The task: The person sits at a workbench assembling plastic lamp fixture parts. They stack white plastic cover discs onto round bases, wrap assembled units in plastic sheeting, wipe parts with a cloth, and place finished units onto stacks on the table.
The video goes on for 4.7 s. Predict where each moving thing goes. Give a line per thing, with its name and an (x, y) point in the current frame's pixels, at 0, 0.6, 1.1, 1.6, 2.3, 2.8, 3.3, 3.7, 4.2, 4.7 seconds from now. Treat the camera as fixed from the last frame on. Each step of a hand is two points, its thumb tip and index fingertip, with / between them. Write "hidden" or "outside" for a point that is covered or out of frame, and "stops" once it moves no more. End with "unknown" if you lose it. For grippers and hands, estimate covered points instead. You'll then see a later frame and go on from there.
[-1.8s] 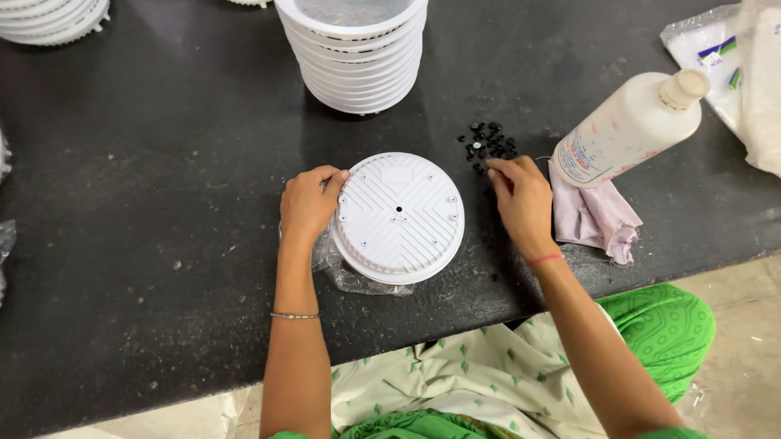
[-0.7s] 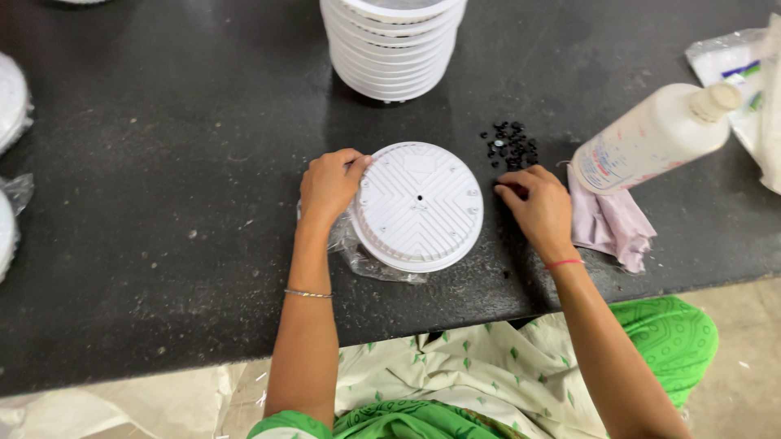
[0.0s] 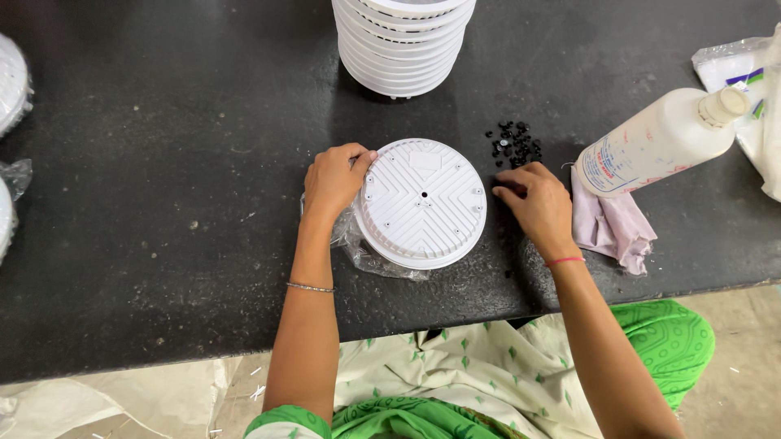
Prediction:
white ribbed plastic disc: (423, 199) (423, 199) (423, 199) (423, 199) (423, 199) (423, 199) (423, 199) (423, 199) (423, 197) (450, 223)
small black grommet: (494, 184) (418, 188) (416, 190) (415, 192) (415, 191) (416, 191) (418, 190) (420, 189) (436, 203) (450, 215)
left hand: (373, 154)/(369, 160) (369, 148)/(366, 155) (368, 149)/(365, 157) (365, 151)/(363, 160) (366, 150)/(364, 159) (367, 150)/(366, 158) (368, 149)/(364, 159) (368, 147)/(364, 156) (373, 151)/(370, 155) (381, 173)/(388, 170)
right hand: (499, 190)/(501, 177) (427, 193)/(423, 184) (427, 197)/(423, 190) (420, 173)/(415, 136) (424, 193)/(414, 184) (425, 193)/(416, 184) (426, 178)/(411, 130) (430, 196)/(396, 127) (428, 195)/(400, 133) (517, 234)/(501, 224)

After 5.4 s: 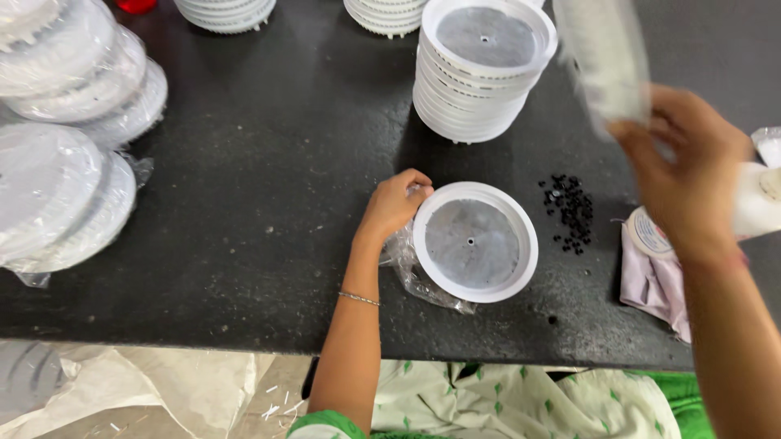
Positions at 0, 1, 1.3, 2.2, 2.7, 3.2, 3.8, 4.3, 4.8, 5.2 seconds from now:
white ribbed plastic disc: (602, 61) (481, 60) stops
white ribbed plastic disc: (475, 241) (475, 241) (475, 241) (507, 231) (565, 205) (496, 234) (482, 234) (473, 233) stops
small black grommet: hidden hidden hidden hidden hidden hidden (559, 241) (483, 224) (474, 226) (475, 229)
left hand: (429, 189)/(426, 184) (425, 186)/(425, 183) (427, 188)/(428, 184) (435, 191)/(434, 185) (435, 182)/(434, 185) (442, 187)/(439, 196) (442, 192)/(428, 203) stops
right hand: (622, 132)/(635, 108) (546, 98)/(542, 76) (562, 198)/(557, 185) (469, 305)/(477, 277) (622, 234)/(604, 233) (542, 245)/(524, 241) (561, 247)/(565, 241) (493, 231)/(490, 221) (483, 234)/(479, 226) (492, 217)/(488, 207)

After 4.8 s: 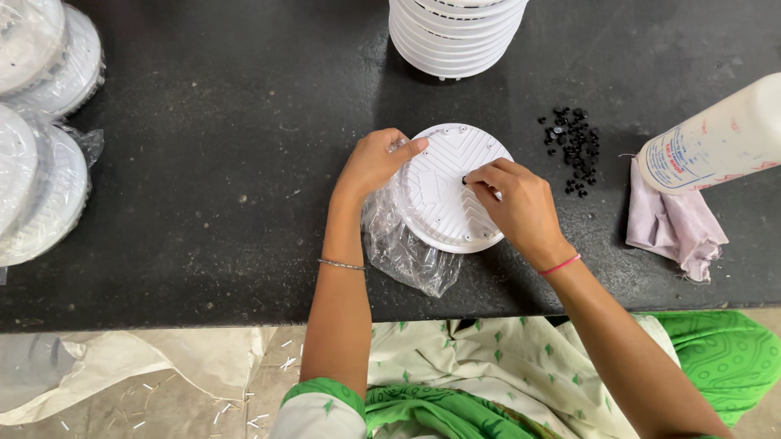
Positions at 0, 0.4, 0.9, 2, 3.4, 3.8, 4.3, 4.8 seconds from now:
white ribbed plastic disc: (459, 188) (460, 188) (461, 190) outside outside outside outside outside
stack of white plastic discs: (453, 35) (453, 35) (453, 35) (453, 35) outside outside outside outside
clear plastic bag: (406, 246) (406, 246) (406, 246) (406, 246) (406, 246) (406, 246) (406, 246) (369, 145)
left hand: (425, 143)/(408, 156) (424, 144)/(409, 156) (427, 144)/(411, 156) (415, 134)/(406, 131) (436, 121)/(427, 122) (439, 120)/(429, 126) (430, 127)/(420, 128) (385, 90)/(379, 93)
right hand: (476, 189)/(471, 180) (485, 169)/(481, 157) (471, 191)/(458, 116) outside outside outside outside outside

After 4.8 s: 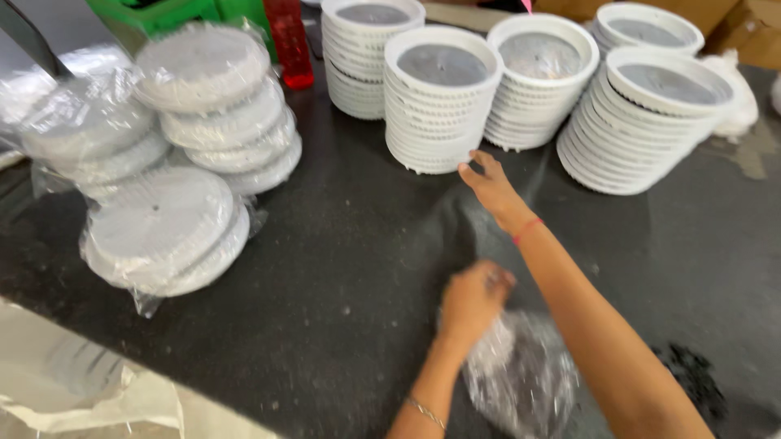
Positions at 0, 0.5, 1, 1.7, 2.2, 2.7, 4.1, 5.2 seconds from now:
clear plastic bag: (519, 370) (503, 320) (477, 352) (190, 419) hidden hidden hidden hidden
pair of white ribbed discs: (160, 219) (160, 219) (160, 219) (160, 219) (160, 219) (160, 219) (185, 232) (423, 283)
clear plastic bag: (157, 224) (157, 224) (157, 224) (157, 224) (157, 224) (157, 224) (184, 238) (423, 297)
plastic-wrapped pair of white discs: (185, 246) (185, 246) (185, 246) (185, 246) (185, 246) (185, 246) (185, 246) (430, 351)
left hand: (508, 277)/(499, 274) (523, 330)/(471, 263) (469, 387)/(481, 340) (189, 434)/(163, 422) (278, 347)/(274, 344) (297, 361)/(294, 362) (134, 228)/(114, 220) (424, 288)/(396, 246)
right hand: (456, 157)/(466, 143) (522, 363)/(528, 319) (515, 391)/(525, 362) (518, 359)/(523, 350) (499, 354)/(501, 338) (488, 355)/(486, 341) (520, 357)/(519, 347) (558, 377)/(554, 369)

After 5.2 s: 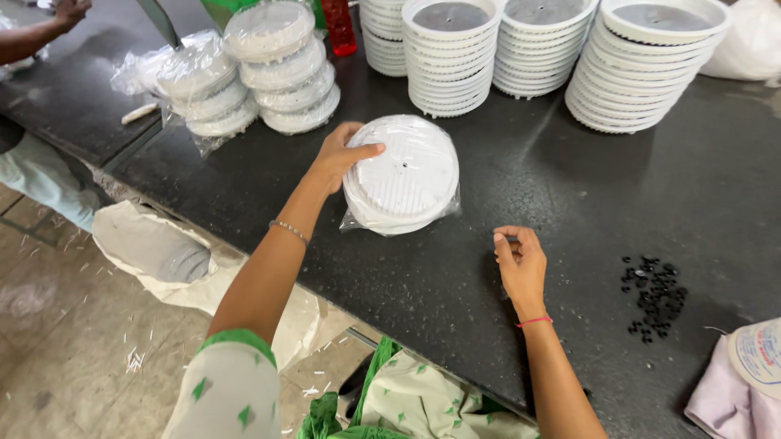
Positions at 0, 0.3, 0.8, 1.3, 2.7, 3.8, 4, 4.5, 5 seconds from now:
pair of white ribbed discs: (403, 165) (451, 222) (489, 257) (492, 270) (524, 286) (530, 323) stops
clear plastic bag: (400, 172) (450, 227) (486, 261) (489, 270) (527, 289) (553, 336) (568, 347) (572, 359) (564, 345)
plastic-wrapped pair of white discs: (400, 205) (393, 188) (393, 188) (393, 188) (393, 188) (393, 188) (393, 188) (393, 188) (363, 172)
left hand: (390, 146)/(378, 127) (430, 214)/(443, 171) (497, 252)/(508, 210) (506, 262)/(501, 253) (539, 253)/(535, 249) (513, 267)/(504, 256) (485, 262)/(474, 249) (491, 264)/(486, 261) (433, 185)/(411, 168)
right hand: (499, 236)/(499, 234) (544, 226)/(534, 210) (522, 254)/(528, 213) (527, 260)/(527, 255) (547, 298)/(565, 287) (571, 401)/(622, 334) (570, 410)/(642, 346) outside/(606, 429) (587, 371)/(593, 354)

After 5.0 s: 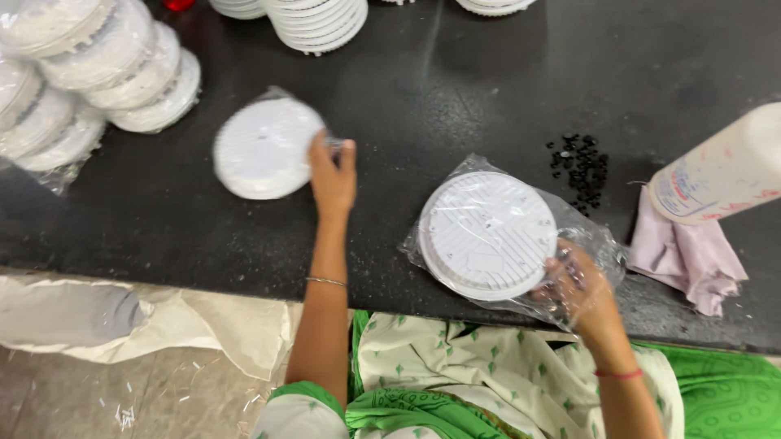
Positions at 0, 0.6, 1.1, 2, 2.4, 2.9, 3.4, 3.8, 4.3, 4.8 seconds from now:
pair of white ribbed discs: (488, 234) (436, 218) (481, 201) (462, 199) stops
clear plastic bag: (525, 244) (448, 211) (363, 183) (374, 195) (374, 197) (378, 198) (381, 198) (382, 199) (381, 200) (374, 203)
plastic-wrapped pair of white discs: (270, 148) (223, 142) stops
small black grommet: hidden hidden hidden (555, 195) (544, 202) (543, 194) (458, 185) (458, 186) (455, 186) (468, 191)
left hand: (350, 135)/(319, 124) (366, 160)/(370, 165) (272, 122)/(284, 130) (411, 135)/(401, 135) (409, 136)/(400, 133) (409, 137)/(400, 134) (409, 138)/(400, 134) (409, 138)/(400, 134) (409, 139)/(400, 131) (408, 181)/(412, 143)
right hand: (550, 262)/(551, 244) (499, 220)/(490, 206) (543, 224)/(538, 210) (556, 200)/(565, 198) (551, 206)/(556, 199) (545, 197)/(552, 190) (466, 192)/(462, 178) (465, 193)/(462, 181) (465, 184)/(464, 168) (469, 196)/(463, 133)

